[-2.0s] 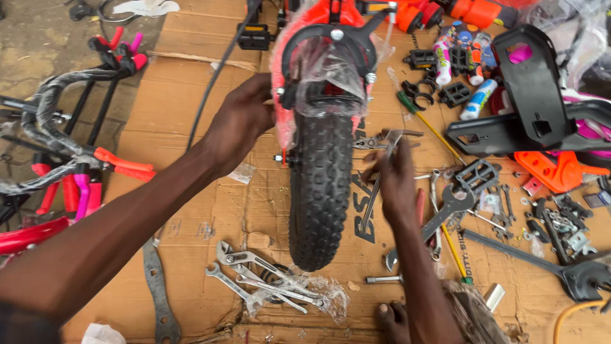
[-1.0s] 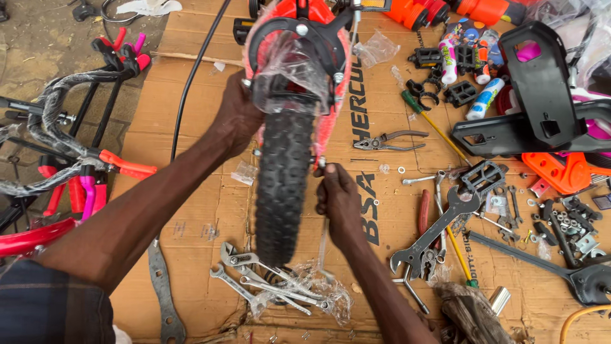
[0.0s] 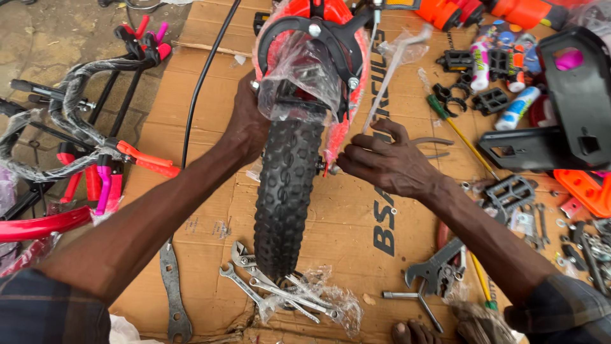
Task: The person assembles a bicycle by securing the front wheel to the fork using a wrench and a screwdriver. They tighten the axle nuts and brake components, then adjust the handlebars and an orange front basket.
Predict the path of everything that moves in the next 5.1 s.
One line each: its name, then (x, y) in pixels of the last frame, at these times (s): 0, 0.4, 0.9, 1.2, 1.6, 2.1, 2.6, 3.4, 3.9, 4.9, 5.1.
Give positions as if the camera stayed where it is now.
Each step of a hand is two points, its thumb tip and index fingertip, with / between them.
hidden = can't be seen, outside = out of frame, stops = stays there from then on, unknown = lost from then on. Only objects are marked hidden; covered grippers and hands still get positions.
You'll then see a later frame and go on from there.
orange children's bicycle: (298, 119) (299, 122) (304, 121) (305, 120) (305, 123) (313, 122) (306, 115) (316, 117) (317, 123) (320, 116) (318, 109)
bent L-shaped socket wrench: (385, 86) (368, 130) (342, 166) (388, 78) (348, 169) (348, 167) (391, 75) (387, 91) (390, 110) (395, 135) (371, 140)
left hand: (298, 99)/(292, 81) (294, 95)/(293, 83) (299, 92)/(296, 85) (295, 82)/(295, 81) (305, 98)/(300, 80) (311, 93)/(300, 72) (302, 87)/(303, 83) (304, 86)/(290, 77) (294, 74)/(297, 76) (300, 91)/(303, 70) (292, 89)/(299, 72)
right hand: (360, 165)/(343, 160) (346, 174)/(337, 169) (341, 172)/(337, 166) (364, 166)/(345, 163) (348, 173)/(342, 171) (351, 170)/(352, 163) (362, 170)/(345, 159) (374, 113)/(371, 109) (414, 4)/(412, 15) (485, 46)/(459, 63) (474, 89)/(457, 72)

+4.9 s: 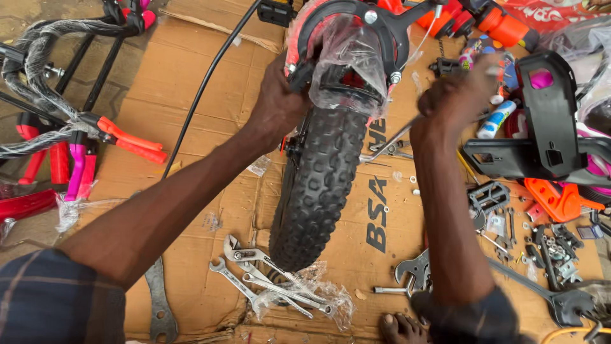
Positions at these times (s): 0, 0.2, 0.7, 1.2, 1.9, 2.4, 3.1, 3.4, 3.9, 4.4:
orange children's bicycle: (339, 110) (335, 102) (334, 106) (332, 128) (352, 119) (342, 109) (339, 98) (347, 100) (350, 84) (392, 80)
bent L-shaped socket wrench: (401, 135) (394, 145) (342, 183) (354, 148) hidden hidden (408, 46) (451, 226) stops
left hand: (321, 82)/(327, 60) (310, 79)/(319, 61) (305, 83)/(307, 72) (303, 93)/(296, 99) (321, 79)/(312, 88) (314, 73)/(311, 57) (316, 76)/(318, 48) (320, 72)/(307, 45) (316, 49)/(315, 38) (374, 52)/(346, 47)
right hand: (497, 59)/(468, 72) (510, 98)/(490, 80) (447, 169)/(458, 137) (456, 96)/(452, 82) (389, 51)/(387, 55) (358, 46)/(359, 51) (398, 62)/(401, 70) (432, 124)/(429, 126) (343, 179)/(347, 151) (464, 190)/(452, 160)

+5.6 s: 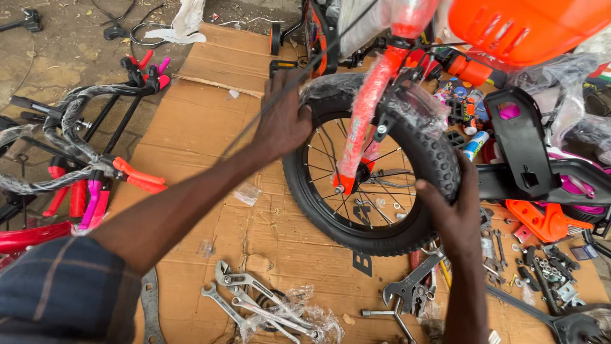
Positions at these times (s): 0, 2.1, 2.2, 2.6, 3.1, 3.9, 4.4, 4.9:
orange children's bicycle: (368, 124) hidden (358, 158) (383, 130) (386, 123) (377, 122) stops
straight silver socket spanner: (274, 318) (262, 313) (260, 302) (315, 246) (403, 198) (388, 191) (429, 163) (441, 164)
right hand: (424, 185)/(454, 154) (253, 309)/(257, 304) (251, 312)/(254, 303) (328, 219)/(320, 218) (401, 161)/(394, 157) (399, 142)/(381, 149) (396, 139)/(402, 148) (415, 138)/(403, 153)

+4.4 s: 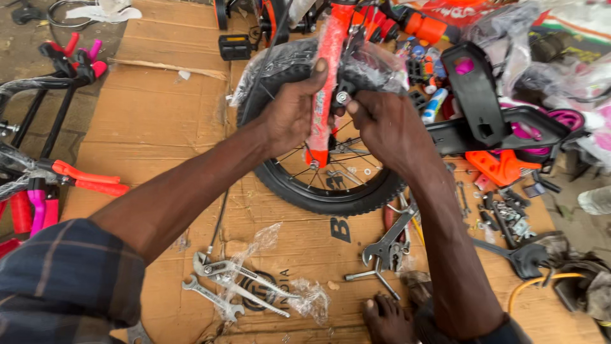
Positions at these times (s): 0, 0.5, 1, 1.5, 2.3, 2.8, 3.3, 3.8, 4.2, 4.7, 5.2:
straight silver socket spanner: (387, 129) (397, 129) (392, 120) (391, 135) (403, 126) (386, 141) (357, 168) (379, 150) (398, 135) (356, 153) (405, 125)
left hand: (323, 67)/(344, 94) (349, 112)/(345, 103) (347, 113)/(343, 102) (321, 88)/(338, 96) (333, 77)/(346, 97) (331, 83)/(347, 94) stops
right hand: (352, 108)/(359, 118) (369, 105)/(360, 122) (358, 107)/(363, 108) (358, 113)/(363, 109) (361, 111)/(368, 109) (356, 116)/(358, 118) (353, 169)/(352, 167) (386, 222)/(383, 213) (369, 112)/(370, 110) (351, 120)/(345, 121) (369, 109)/(367, 112)

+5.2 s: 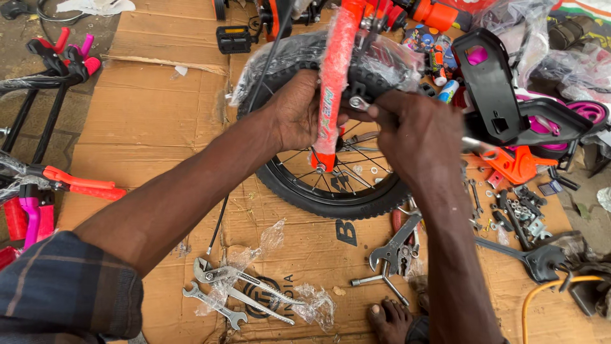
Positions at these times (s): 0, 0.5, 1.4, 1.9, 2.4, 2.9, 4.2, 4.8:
straight silver socket spanner: (420, 126) (365, 155) (362, 151) (374, 149) (387, 148) (400, 146) (389, 144) (460, 104)
left hand: (339, 76)/(351, 90) (339, 78)/(349, 89) (338, 81)/(349, 90) (334, 79)/(347, 90) (337, 82)/(352, 94) (333, 80)/(348, 93) (331, 80)/(343, 92) (325, 83)/(340, 97)
right hand: (380, 107)/(378, 110) (360, 117)/(360, 119) (358, 116)/(355, 114) (388, 172)/(381, 177) (450, 211)/(443, 204) (364, 116)/(368, 119) (359, 105)/(361, 122) (432, 98)/(435, 106)

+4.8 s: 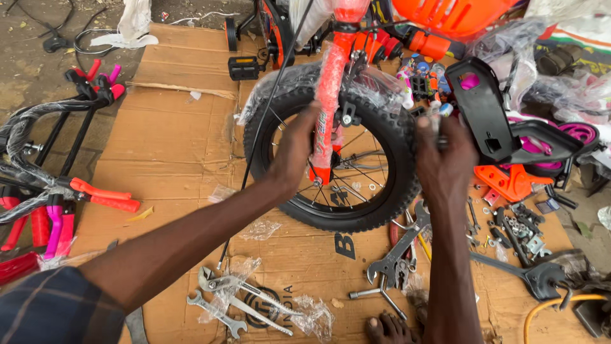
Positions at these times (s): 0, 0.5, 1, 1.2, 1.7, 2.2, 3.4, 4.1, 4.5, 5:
orange children's bicycle: (329, 115) (323, 123) (320, 124) (327, 132) (333, 127) (319, 119) (323, 117) (329, 114) (326, 114) (311, 124)
straight silver socket spanner: (435, 124) (410, 156) (398, 150) (412, 152) (401, 257) (373, 291) stops
yellow screwdriver with green handle: (426, 248) (426, 248) (426, 248) (425, 246) (424, 242) (424, 240) (294, 235) (242, 179) (215, 165) (230, 145)
left hand: (319, 109)/(333, 121) (312, 123)/(303, 100) (308, 121)/(301, 95) (315, 120)/(312, 93) (315, 126)/(309, 101) (323, 122)/(311, 108) (328, 132)/(313, 121) (314, 123)/(315, 128) (246, 106)/(267, 121) (238, 158)/(221, 158)
right hand: (411, 120)/(417, 127) (363, 149)/(397, 163) (352, 148)/(394, 158) (371, 145)/(389, 142) (394, 229)/(397, 238) (424, 253)/(431, 246) (309, 196)/(317, 149) (268, 156)/(280, 131) (253, 138)/(268, 123) (330, 136)/(363, 108)

